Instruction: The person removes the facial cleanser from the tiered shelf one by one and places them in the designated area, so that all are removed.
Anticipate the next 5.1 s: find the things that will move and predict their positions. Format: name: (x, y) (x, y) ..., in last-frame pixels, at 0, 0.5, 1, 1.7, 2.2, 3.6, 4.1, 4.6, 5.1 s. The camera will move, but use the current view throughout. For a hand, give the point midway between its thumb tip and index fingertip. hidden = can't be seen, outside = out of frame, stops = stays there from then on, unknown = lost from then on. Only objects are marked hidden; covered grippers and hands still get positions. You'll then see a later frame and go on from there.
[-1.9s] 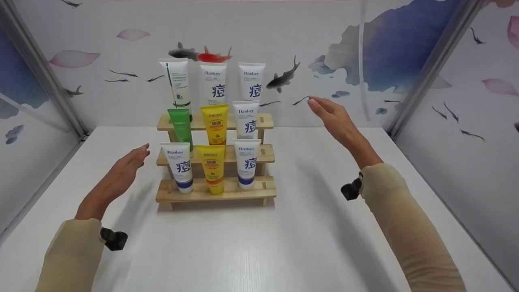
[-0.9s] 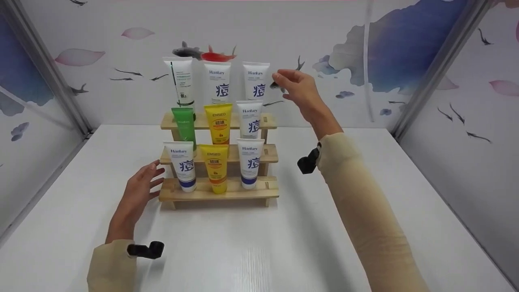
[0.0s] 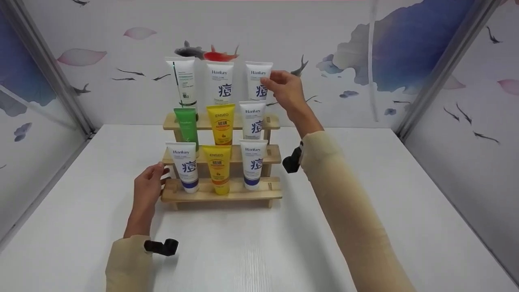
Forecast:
white and blue Hankey cleanser tube: (259, 85) (275, 89) (301, 91) (311, 124) (307, 148) (305, 161) stops
left hand: (168, 164) (171, 169) (173, 186) stops
right hand: (268, 79) (284, 78) (311, 81) (321, 112) (317, 134) (314, 155) (313, 153) (313, 117) (298, 81)

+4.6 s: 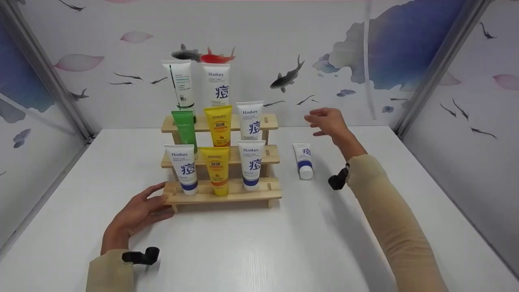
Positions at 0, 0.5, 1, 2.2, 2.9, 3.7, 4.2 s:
white and blue Hankey cleanser tube: (217, 87) (217, 87) (217, 87) (219, 86) (227, 86) (291, 81) (319, 106)
right hand: (311, 117) (295, 81) (265, 67) (227, 74) (235, 73) (301, 67) (328, 92)

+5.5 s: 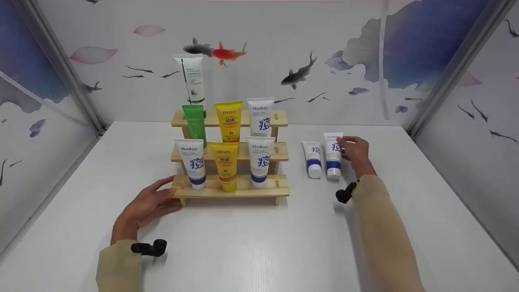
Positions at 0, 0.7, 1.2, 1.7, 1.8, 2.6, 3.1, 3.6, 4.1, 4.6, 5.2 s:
white cleanser tube with dark green cap: (191, 80) (191, 80) (191, 80) (191, 80) (191, 80) (191, 80) (191, 80) (193, 80) (193, 80) (192, 76) (249, 63)
right hand: (345, 140) (342, 149) (340, 152) (334, 139) (331, 133) (266, 68) (222, 66) (207, 64) (198, 69) (195, 62) (253, 46)

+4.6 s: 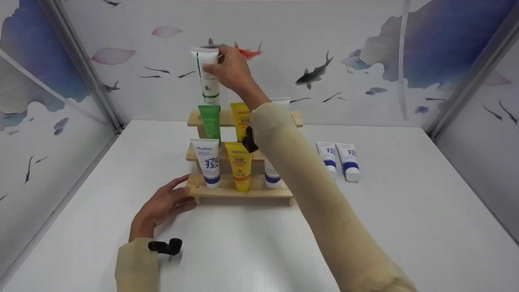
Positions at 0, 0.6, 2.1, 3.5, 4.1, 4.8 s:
white cleanser tube with dark green cap: (208, 77) (266, 63) (377, 133) (369, 164) stops
right hand: (212, 63) (270, 47) (383, 114) (376, 150) (376, 158) (375, 127)

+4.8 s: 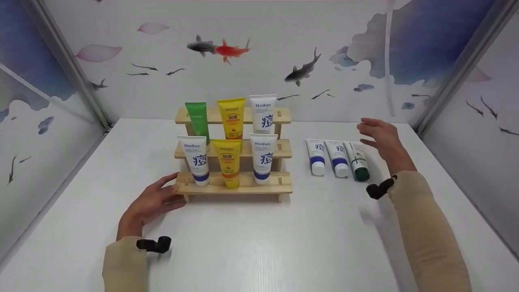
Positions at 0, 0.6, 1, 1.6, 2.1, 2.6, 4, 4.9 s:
white and blue Hankey cleanser tube: (263, 117) (263, 117) (263, 117) (263, 117) (266, 116) (302, 114) (377, 135) (376, 159)
right hand: (362, 123) (317, 99) (291, 103) (271, 111) (273, 111) (309, 106) (384, 121) (385, 146)

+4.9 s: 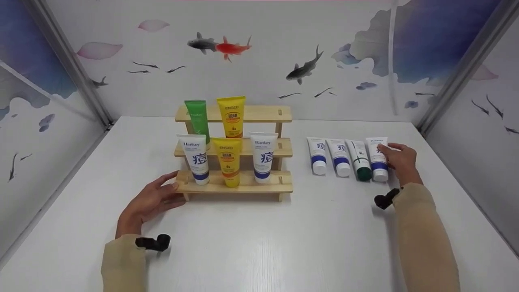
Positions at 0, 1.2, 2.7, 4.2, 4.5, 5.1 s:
yellow cleanser tube: (232, 118) (232, 118) (232, 118) (232, 118) (237, 115) (275, 96)
right hand: (387, 145) (383, 126) (262, 94) (237, 119) (242, 112) (279, 90)

